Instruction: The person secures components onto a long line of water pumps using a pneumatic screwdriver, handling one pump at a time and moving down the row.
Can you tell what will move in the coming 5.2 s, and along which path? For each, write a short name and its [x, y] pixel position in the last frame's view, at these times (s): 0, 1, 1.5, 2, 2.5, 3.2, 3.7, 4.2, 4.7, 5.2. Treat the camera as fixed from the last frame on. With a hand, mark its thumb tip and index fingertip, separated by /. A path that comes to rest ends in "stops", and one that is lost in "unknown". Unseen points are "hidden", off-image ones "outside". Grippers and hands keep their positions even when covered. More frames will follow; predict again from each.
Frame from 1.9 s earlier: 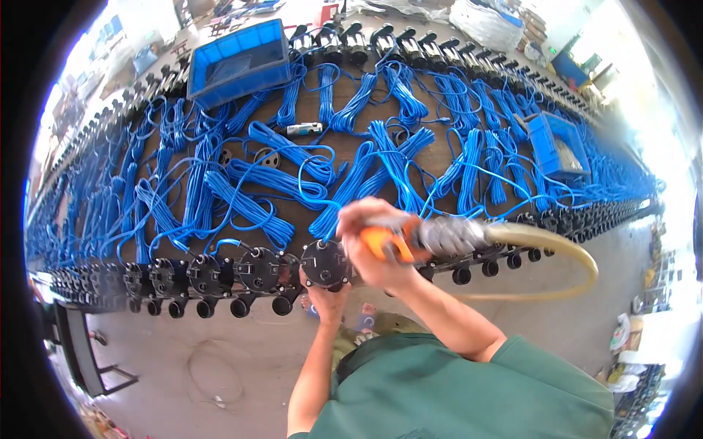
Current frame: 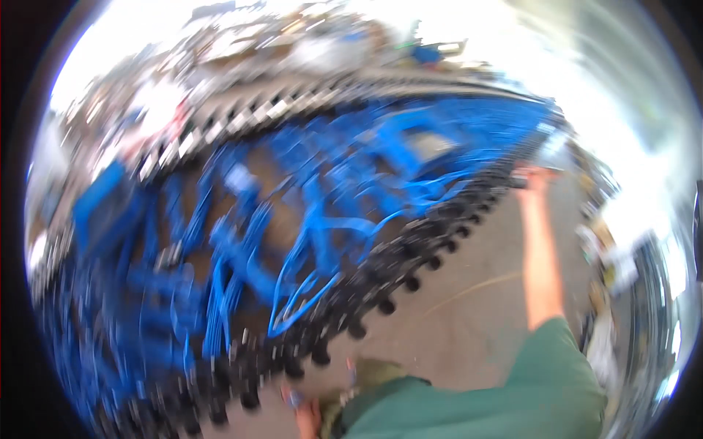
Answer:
orange pneumatic screwdriver with air hose: [527, 179] [252, 367] [243, 366] [293, 298] [254, 317] [251, 317] [248, 315] [242, 312] [254, 325] [238, 334]
black water pump with blue cable: hidden [268, 358] [266, 364] [265, 361] [280, 372] [287, 368] [288, 365] [290, 363] [277, 364] [287, 363]
left hand: [339, 344]/[328, 336] [282, 372]/[275, 371] [277, 377]/[274, 375] [235, 346]/[233, 344] [263, 350]/[270, 348] [262, 348]/[267, 347] [266, 346]/[269, 345] [269, 346]/[273, 346] [255, 348]/[257, 349] [256, 366]/[258, 363]
right hand: [538, 165]/[528, 166] [245, 391]/[229, 387] [237, 389]/[214, 384] [269, 313]/[273, 291] [245, 324]/[246, 304] [241, 320]/[240, 301] [238, 320]/[237, 300] [234, 316]/[234, 300] [234, 325]/[230, 320] [229, 340]/[227, 313]

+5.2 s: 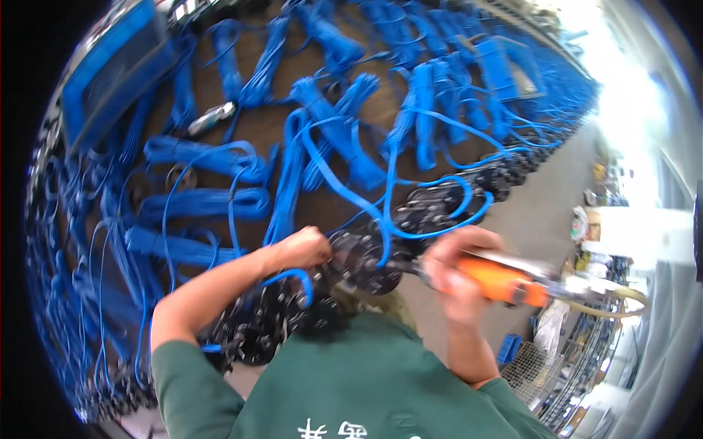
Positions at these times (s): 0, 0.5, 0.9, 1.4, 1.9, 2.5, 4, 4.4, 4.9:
orange pneumatic screwdriver with air hose: [500, 280] [399, 307] [401, 298] [381, 285] [514, 261] [500, 248] [379, 266] [421, 301] [375, 319]
black water pump with blue cable: [365, 261] [359, 257] [353, 261] [357, 256] [361, 252] [355, 245] [304, 283] [304, 290] [372, 263]
left hand: [324, 263]/[326, 258] [328, 261]/[327, 256] [326, 261]/[324, 258] [264, 190]/[255, 185] [371, 243]/[372, 238] [369, 239]/[371, 233] [378, 246]/[331, 251] [374, 244]/[330, 261] [366, 247]/[345, 250]
right hand: [451, 278]/[465, 245] [359, 294]/[353, 282] [356, 292]/[350, 282] [341, 285]/[332, 274] [471, 260]/[474, 235] [457, 254]/[449, 231] [344, 278]/[332, 272] [390, 317]/[375, 313] [376, 336]/[373, 330]

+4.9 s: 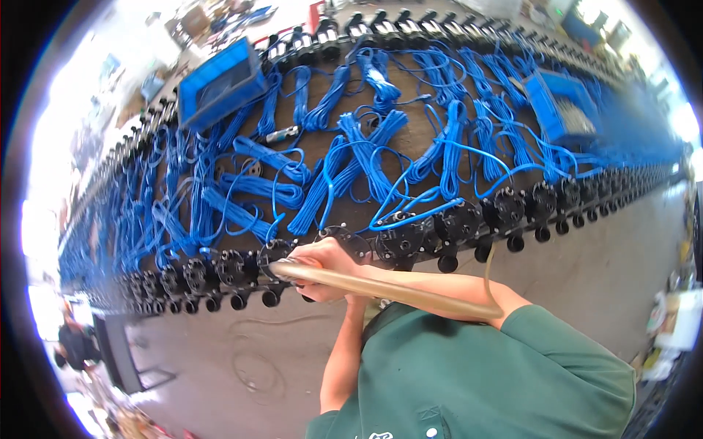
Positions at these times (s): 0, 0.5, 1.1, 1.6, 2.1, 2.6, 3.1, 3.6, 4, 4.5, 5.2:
orange pneumatic screwdriver with air hose: [302, 267] [348, 182] [314, 177] [329, 185] [399, 218] [406, 214] [396, 226] [440, 238] [500, 206] [466, 197] [454, 202]
black water pump with blue cable: [400, 241] [400, 241] [400, 241] [386, 244] [392, 246] [393, 237] [387, 245] [387, 207] [400, 251] [401, 263] [407, 263]
left hand: [365, 250]/[345, 246] [364, 254]/[326, 253] [383, 273]/[376, 267] [383, 265]/[378, 261] [386, 263]/[383, 258] [391, 257]/[389, 254] [385, 263]/[388, 260] [366, 196]/[362, 195] [401, 235]/[407, 234] [401, 241]/[410, 243] [375, 240]/[383, 237]
right hand: [300, 285]/[294, 272] [331, 196]/[326, 187] [311, 200]/[303, 186] [319, 202]/[312, 185] [372, 235]/[366, 220] [382, 233]/[374, 218] [375, 242]/[363, 225] [411, 227]/[403, 212] [468, 216]/[486, 207] [440, 201]/[451, 188] [435, 202]/[443, 185]

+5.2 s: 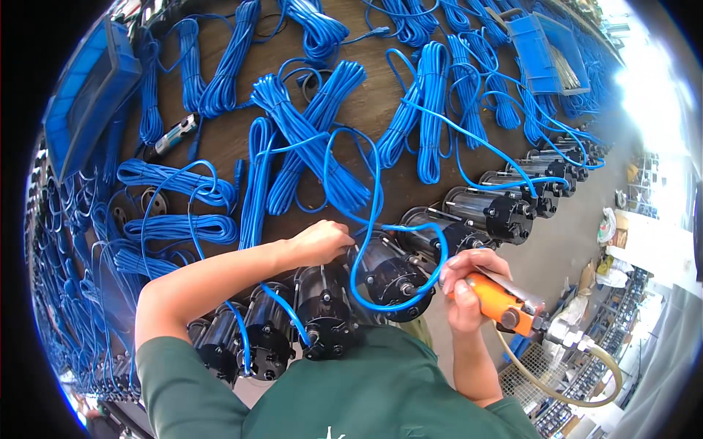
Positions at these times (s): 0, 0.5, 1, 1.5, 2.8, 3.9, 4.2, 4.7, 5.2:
orange pneumatic screwdriver with air hose: [497, 302] [455, 365] [434, 334] [414, 257] [422, 287] [443, 314] [438, 309] [416, 293] [439, 326]
black water pump with blue cable: [325, 309] [325, 309] [325, 309] [325, 309] [326, 273] [324, 284] [324, 286] [323, 288] [322, 324]
black water pump with blue cable: [392, 278] [398, 274] [395, 260] [395, 307] stops
left hand: [343, 252]/[352, 245] [350, 260]/[355, 255] [352, 251]/[351, 248] [405, 370]/[403, 362] [357, 264]/[358, 241] [355, 263]/[359, 246] [355, 264]/[355, 240] [357, 263]/[361, 240] [405, 260]/[411, 257]
right hand: [464, 287]/[477, 263] [401, 334]/[408, 323] [386, 310]/[380, 297] [366, 274]/[359, 258] [374, 295]/[355, 281] [393, 311]/[377, 301] [387, 308]/[372, 299] [373, 299]/[354, 288] [397, 326]/[375, 315]

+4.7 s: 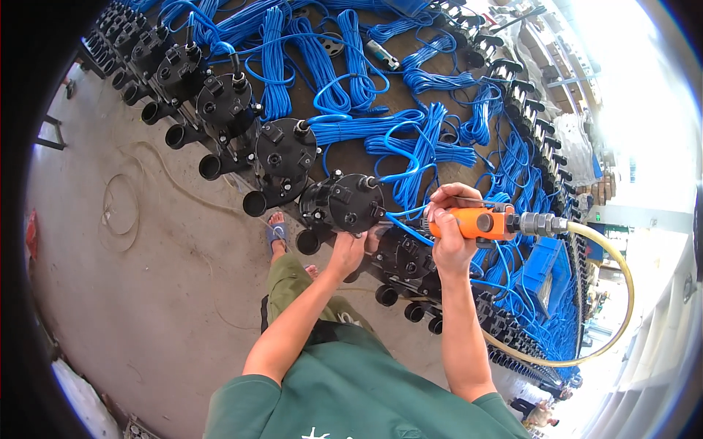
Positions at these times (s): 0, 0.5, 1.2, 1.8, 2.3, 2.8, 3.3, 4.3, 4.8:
orange pneumatic screwdriver with air hose: [476, 223] [496, 232] [498, 319] [480, 300] [491, 305] [461, 270] [465, 275] [483, 279] [455, 228]
black water pump with blue cable: [403, 257] [403, 257] [395, 252] [395, 251] [401, 254] [390, 251] [394, 248] [398, 251] [388, 252]
left hand: [364, 229]/[375, 225] [382, 270]/[390, 270] [379, 264]/[387, 266] [377, 268]/[382, 271] [387, 268]/[370, 219] [386, 272]/[374, 230] [385, 275]/[373, 231] [383, 278]/[373, 234] [381, 274]/[373, 226]
right hand: [439, 210]/[447, 189] [467, 218]/[479, 191] [466, 303]/[485, 279] [446, 285]/[458, 270] [451, 288]/[466, 264] [414, 257]/[422, 230] [417, 264]/[422, 238] [441, 266]/[455, 236] [424, 210]/[436, 190]

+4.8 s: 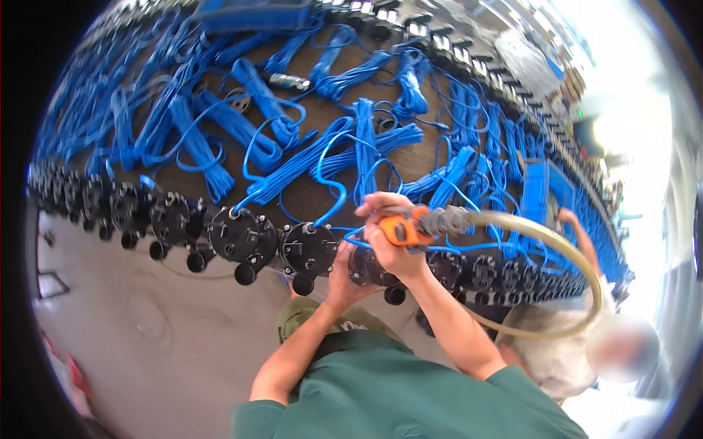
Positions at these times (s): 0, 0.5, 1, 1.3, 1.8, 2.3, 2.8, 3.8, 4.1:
orange pneumatic screwdriver with air hose: [404, 229] [501, 237] [438, 222] [494, 267] [470, 275] [480, 297] [535, 300] [505, 269] [519, 264]
black water pump with blue cable: hidden [443, 280] [443, 280] [423, 283] [417, 277] [445, 292] [465, 252] [442, 253] [437, 253]
left hand: [379, 281]/[350, 244] [369, 281]/[344, 230] [368, 292]/[359, 281] [383, 280]/[380, 272] [380, 277]/[377, 273] [368, 286]/[367, 281] [405, 249]/[413, 251] [389, 255]/[400, 256] [377, 258]/[377, 256]
right hand: [369, 227]/[370, 205] [462, 239]/[475, 215] [420, 230]/[426, 214] [462, 270]/[472, 251] [442, 279]/[446, 265] [466, 300]/[472, 284] [510, 286]/[518, 275] [479, 252]/[487, 240] [487, 249]/[500, 233]

